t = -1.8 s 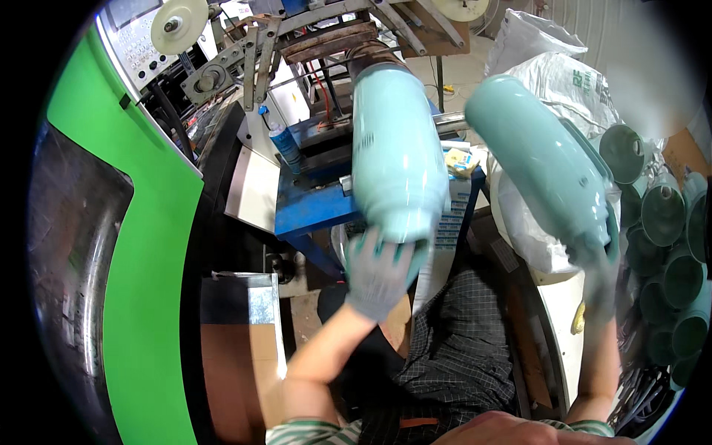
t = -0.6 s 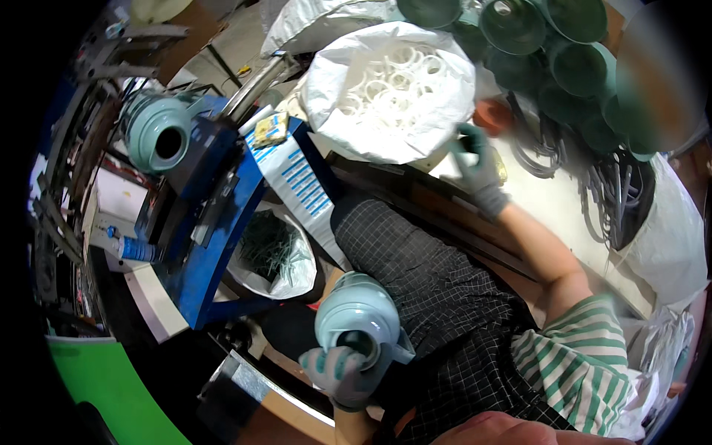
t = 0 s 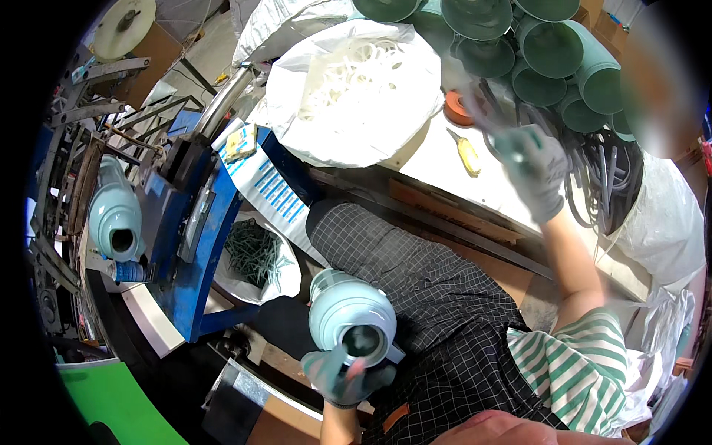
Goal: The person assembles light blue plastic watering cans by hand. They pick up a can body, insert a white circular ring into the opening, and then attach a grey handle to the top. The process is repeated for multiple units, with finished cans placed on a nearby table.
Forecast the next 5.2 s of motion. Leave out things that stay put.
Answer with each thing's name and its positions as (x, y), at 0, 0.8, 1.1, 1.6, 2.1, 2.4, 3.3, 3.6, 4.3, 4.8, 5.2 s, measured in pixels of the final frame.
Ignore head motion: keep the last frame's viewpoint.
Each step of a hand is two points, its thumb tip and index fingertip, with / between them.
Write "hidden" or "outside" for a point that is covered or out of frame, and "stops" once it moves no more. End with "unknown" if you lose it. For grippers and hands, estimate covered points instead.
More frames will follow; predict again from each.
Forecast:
light blue plastic can body: (350, 317) (329, 340) (348, 331) (346, 352) (353, 344) (349, 343) (350, 349) (350, 346) (346, 348) (332, 343) (323, 374)
grey curved handle: (481, 106) (192, 286) (246, 282) (257, 308) (252, 279) (262, 279) (260, 291) (261, 298) (249, 306) (236, 287) (210, 392)
left hand: (375, 358)/(346, 352) (234, 351)/(245, 347) (263, 303)/(277, 309) (312, 360)/(306, 345) (256, 377)/(280, 382) (256, 376)/(283, 382) (400, 388)/(332, 416) (414, 388)/(366, 394) (379, 390)/(362, 392) (337, 371)/(327, 366) (277, 395)/(257, 380)
right hand: (498, 147)/(505, 140) (379, 359)/(335, 334) (398, 348)/(359, 310) (368, 343)/(341, 310) (337, 189)/(303, 204) (348, 283)/(330, 265) (313, 294)/(284, 275) (305, 298)/(278, 278) (286, 294)/(275, 290) (282, 278)/(271, 266) (310, 360)/(272, 355)

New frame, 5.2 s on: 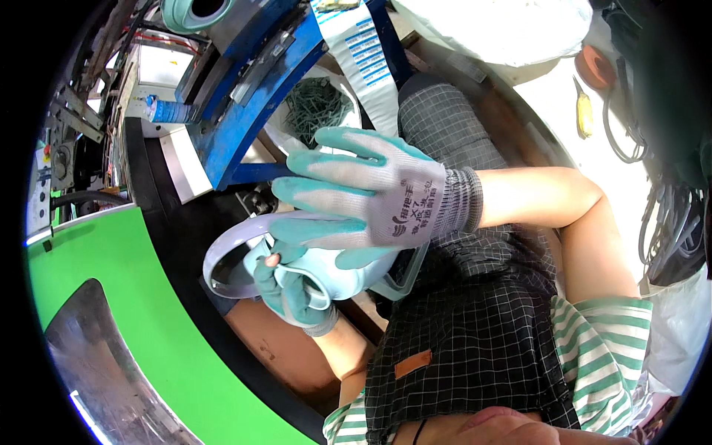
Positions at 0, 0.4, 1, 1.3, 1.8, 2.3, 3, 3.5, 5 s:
light blue plastic can body: (347, 267) (328, 239) (473, 193) hidden hidden hidden hidden hidden hidden
light blue plastic can body: (246, 273) (246, 273) (246, 273) (246, 273) (246, 273) (246, 273) (257, 287) (309, 258) (335, 228)
grey curved handle: (214, 258) (190, 269) (153, 123) hidden hidden hidden hidden hidden hidden
left hand: (287, 277)/(271, 254) (247, 300)/(213, 265) (194, 261)/(145, 232) (296, 205)/(261, 171) (292, 207)/(295, 187) (290, 240)/(280, 243) (265, 290)/(275, 278) (374, 328)/(329, 257) (398, 250)/(378, 235)
right hand: (343, 251)/(301, 232) (390, 188)/(378, 108) (597, 193)/(574, 141) unknown

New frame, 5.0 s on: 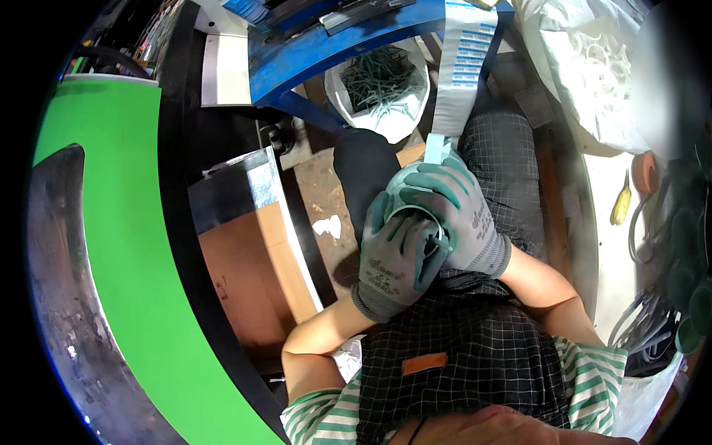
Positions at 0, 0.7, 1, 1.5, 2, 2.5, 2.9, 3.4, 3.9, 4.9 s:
light blue plastic can body: (421, 200) (463, 198) (458, 203) (451, 200) (454, 203) (433, 126) (417, 110) (464, 196) (452, 189) (426, 179)
yellow trimming knife: (621, 202) (621, 202) (626, 198) (567, 257) (515, 274) (522, 249) (645, 219) (644, 228) (642, 236) (642, 236)
white plastic ring: hidden hidden hidden hidden hidden hidden hidden (617, 86) (459, 142) (401, 180)
left hand: (438, 247)/(431, 224) (443, 264)/(440, 226) (468, 250)/(476, 193) (494, 262)/(516, 217) (506, 256)/(519, 239) (457, 151)/(422, 111) (442, 142)/(407, 104) (463, 218)/(462, 169) (447, 206)/(444, 174) (423, 205)/(407, 174)
right hand: (415, 231)/(408, 195) (464, 261)/(462, 183) (621, 206)/(638, 201) (573, 281)/(569, 247) (519, 289)/(524, 281) (527, 229)/(500, 248) (635, 219)/(653, 219) (595, 95)/(607, 95) (466, 179)/(461, 126) (421, 221)/(407, 201)

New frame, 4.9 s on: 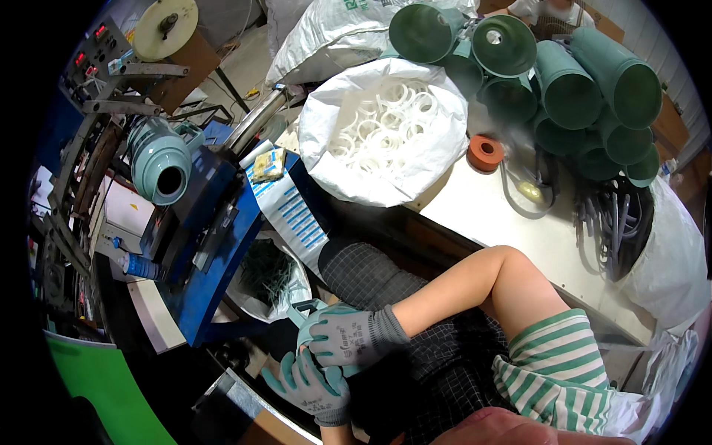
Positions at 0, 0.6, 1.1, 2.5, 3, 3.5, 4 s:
light blue plastic can body: (323, 339) (331, 331) (333, 340) (354, 332) (354, 332) (359, 331) (347, 333)
blue and white barcode sticker: hidden hidden hidden hidden (311, 349) (331, 334) (319, 328)
left hand: (328, 360)/(304, 348) (318, 363)/(312, 351) (282, 248)/(268, 236) (381, 349)/(371, 345) (307, 361)/(306, 356) (315, 368)/(302, 369) (310, 342)/(277, 332)
right hand: (342, 366)/(321, 362) (352, 369)/(337, 363) (297, 204)/(296, 194) (450, 335)/(432, 291) (452, 352)/(439, 282) (454, 348)/(438, 285) (455, 337)/(431, 276)

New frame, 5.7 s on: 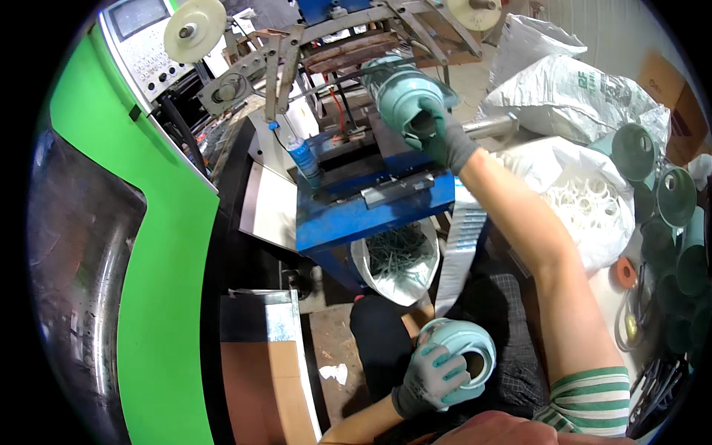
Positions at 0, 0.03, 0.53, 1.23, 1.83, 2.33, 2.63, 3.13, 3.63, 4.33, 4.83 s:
light blue plastic can body: (456, 356) (453, 358) (450, 339) (466, 349) (445, 351) (469, 355) (471, 371) (429, 362) (440, 366) (448, 364) (496, 325)
grey curved handle: hidden hidden (621, 327) (626, 306) (348, 237) (398, 281) (406, 295) (419, 365) (426, 283) (418, 299) (409, 256)
left hand: (462, 389)/(464, 378) (459, 391)/(461, 380) (449, 365)/(436, 364) (441, 377)/(431, 353) (330, 294)/(337, 288) (395, 293)/(409, 302) (409, 307)/(424, 313) (462, 374)/(472, 355) (361, 333)/(372, 324) (451, 407)/(443, 385) (388, 368)/(350, 309)
right hand: (424, 102)/(418, 106) (422, 103)/(415, 105) (508, 287)/(520, 259) (619, 326)/(627, 321) (454, 395)/(457, 339) (497, 383)/(501, 320) (487, 380)/(488, 349) (482, 398)/(477, 357) (471, 304)/(453, 281) (469, 331)/(458, 295) (563, 305)/(546, 299)

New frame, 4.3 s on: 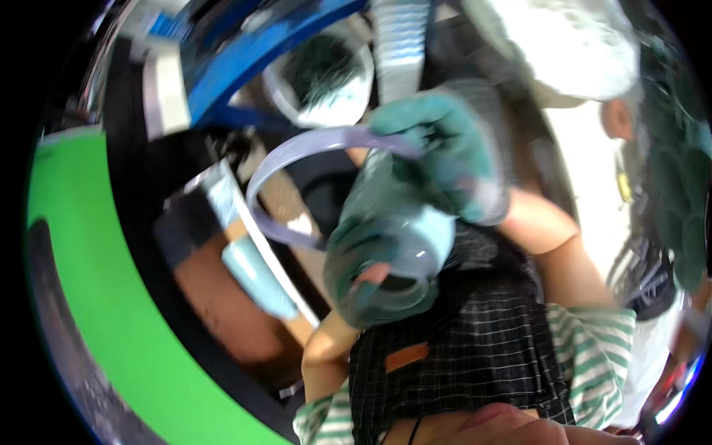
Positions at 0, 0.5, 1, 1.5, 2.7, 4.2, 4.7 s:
light blue plastic can body: (395, 228) (460, 172) hidden hidden hidden hidden hidden
light blue plastic can body: (259, 278) (259, 278) (259, 278) (259, 278) (259, 278) (376, 184) (404, 197)
grey curved handle: (291, 150) (225, 85) hidden hidden hidden hidden hidden
left hand: (414, 285)/(391, 266) (292, 271)/(214, 198) (323, 207)/(315, 167) (387, 183)/(370, 156) (249, 279)/(246, 295) (392, 225)/(381, 205) (432, 250)/(420, 218)
right hand: (412, 181)/(384, 117) (563, 140)/(534, 123) unknown

